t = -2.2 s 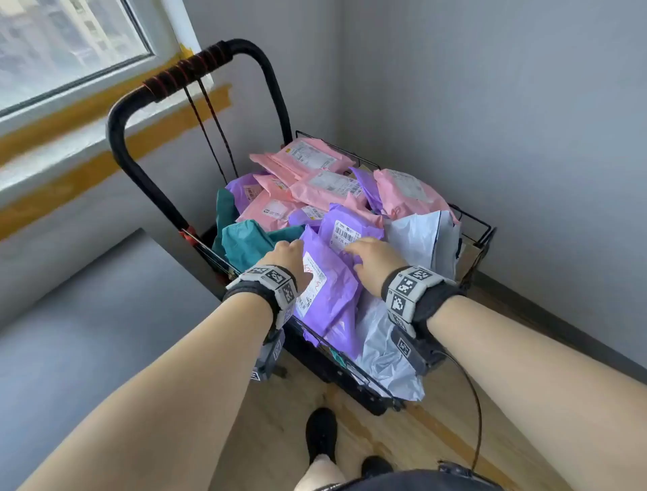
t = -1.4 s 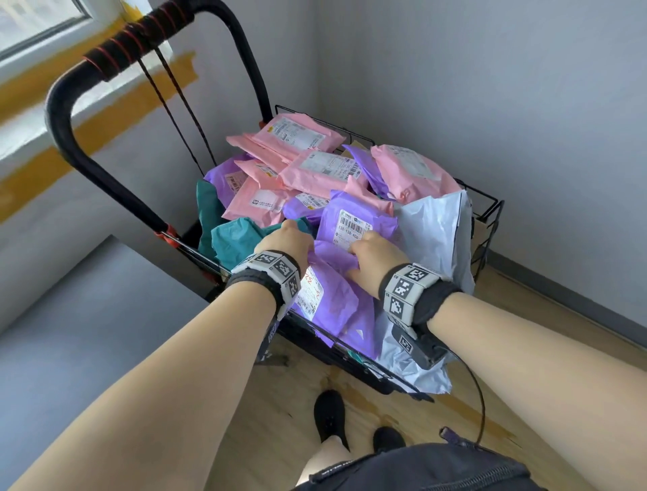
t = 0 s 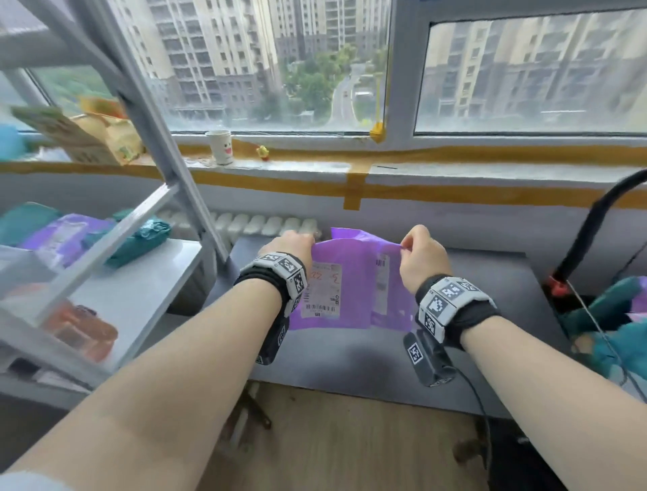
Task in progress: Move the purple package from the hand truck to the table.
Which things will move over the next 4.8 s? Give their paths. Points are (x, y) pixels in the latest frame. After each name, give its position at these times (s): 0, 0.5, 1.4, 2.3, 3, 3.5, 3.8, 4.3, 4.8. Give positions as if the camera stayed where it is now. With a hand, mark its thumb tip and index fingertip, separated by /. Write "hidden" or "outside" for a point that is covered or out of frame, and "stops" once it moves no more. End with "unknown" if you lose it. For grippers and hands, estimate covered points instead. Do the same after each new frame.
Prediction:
purple package: (329, 286) (247, 264) (251, 261) hidden hidden hidden hidden hidden hidden
purple package: (384, 281) (303, 253) (298, 243) (249, 257) (245, 255) stops
left hand: (301, 257)/(309, 250) (227, 242)/(232, 236) (245, 251)/(257, 243) (225, 259)/(222, 255) (219, 272)/(215, 263) (238, 273)/(244, 264) (251, 260)/(255, 253) (386, 273)/(393, 261) outside
right hand: (406, 246)/(404, 245) (322, 215)/(319, 216) (323, 207)/(321, 208) (263, 253)/(281, 254) (269, 261)/(280, 256) (273, 255)/(284, 251) (297, 258)/(309, 255) (444, 298)/(446, 297) outside

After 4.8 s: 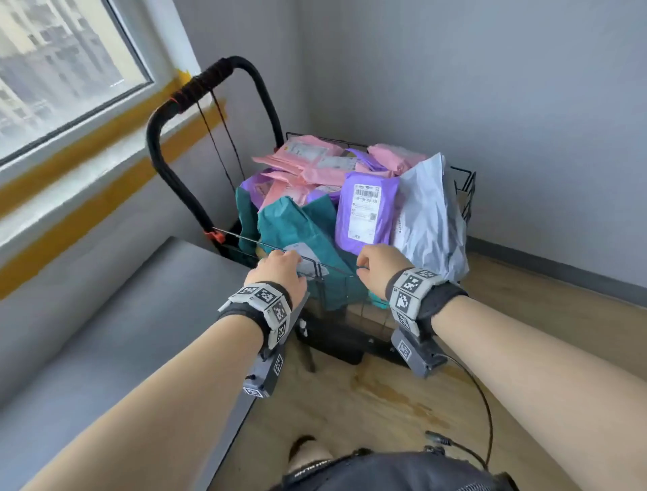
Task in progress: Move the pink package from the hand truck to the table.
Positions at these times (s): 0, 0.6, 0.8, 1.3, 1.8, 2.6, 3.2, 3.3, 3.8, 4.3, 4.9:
purple package: (365, 212) (365, 212) (365, 212) (371, 222) (354, 197) outside outside outside outside outside outside
pink package: hidden (372, 161) (372, 161) (374, 172) (357, 143) (3, 451) outside outside outside outside outside
left hand: (301, 275)/(299, 258) (345, 197)/(347, 176) (363, 201)/(373, 171) (369, 207)/(364, 191) (337, 184)/(336, 184) outside outside outside outside outside outside
right hand: (361, 267)/(359, 265) (390, 183)/(392, 170) (392, 174)/(387, 162) (391, 181)/(387, 179) (385, 146)/(377, 144) (71, 383)/(53, 381) outside outside outside outside outside

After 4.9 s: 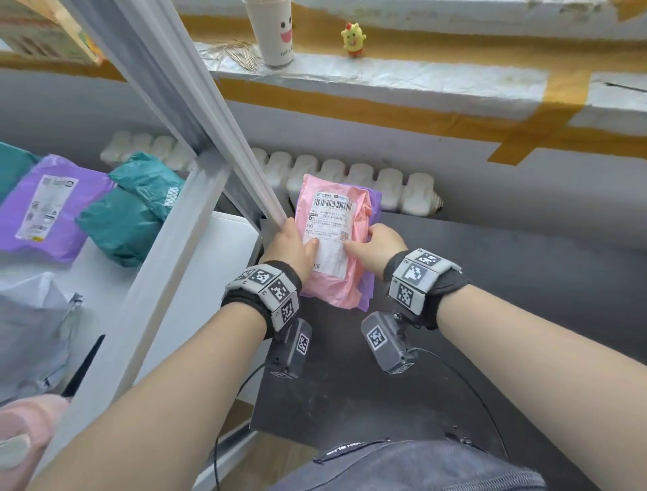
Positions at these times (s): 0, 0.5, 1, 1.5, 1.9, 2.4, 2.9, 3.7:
left hand: (313, 237)/(296, 229) (330, 260)/(324, 224) (340, 268)/(331, 228) (345, 262)/(335, 223) (408, 270)/(394, 241) (556, 375)/(543, 331) outside outside
right hand: (345, 240)/(361, 240) (366, 240)/(365, 224) (357, 252)/(357, 251) (380, 255)/(375, 250) (460, 267)/(445, 255) outside/(635, 395) outside unknown

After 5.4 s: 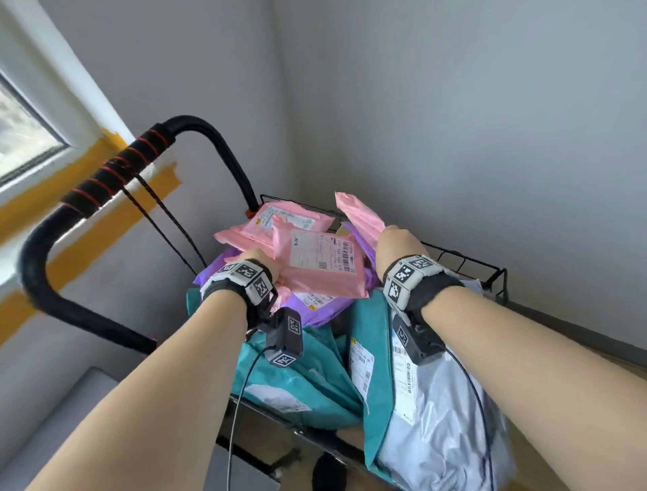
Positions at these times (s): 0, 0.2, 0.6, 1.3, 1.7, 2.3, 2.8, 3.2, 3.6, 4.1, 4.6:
pink package: (319, 259) (294, 269) (133, 462) hidden hidden hidden hidden hidden hidden hidden hidden
pink package: (362, 219) (328, 215) (163, 314) hidden hidden hidden hidden hidden hidden outside outside
left hand: (284, 261)/(276, 269) (248, 279)/(247, 287) (73, 473)/outside unknown
right hand: (391, 240)/(391, 244) (371, 243)/(371, 236) (243, 341)/(235, 321) unknown

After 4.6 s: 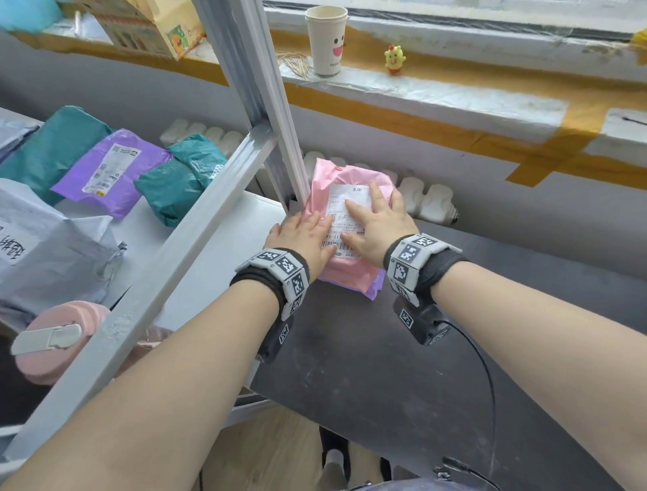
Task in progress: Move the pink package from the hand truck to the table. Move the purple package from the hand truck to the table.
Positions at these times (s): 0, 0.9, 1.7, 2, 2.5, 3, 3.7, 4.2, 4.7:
left hand: (334, 241)/(327, 210) (377, 208)/(382, 198) outside unknown
right hand: (341, 232)/(347, 196) (426, 230)/(440, 203) outside unknown

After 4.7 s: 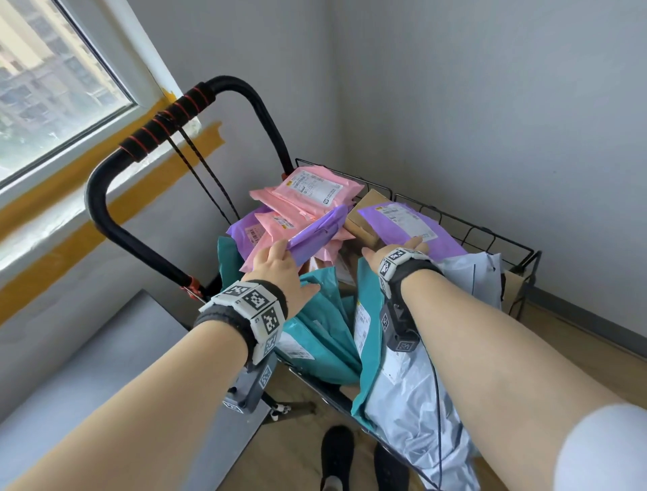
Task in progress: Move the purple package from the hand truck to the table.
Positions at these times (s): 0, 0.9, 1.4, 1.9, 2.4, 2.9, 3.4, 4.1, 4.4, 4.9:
purple package: (315, 236) (264, 216) (30, 372) outside outside outside hidden hidden hidden hidden
purple package: (409, 229) (314, 167) (51, 304) outside hidden outside outside outside outside outside
left hand: (318, 278)/(291, 250) (276, 263)/(238, 232) (77, 426)/outside outside outside outside outside outside outside outside
right hand: (359, 250)/(404, 242) (317, 204)/(331, 199) (119, 338)/(124, 316) outside outside outside outside outside outside outside

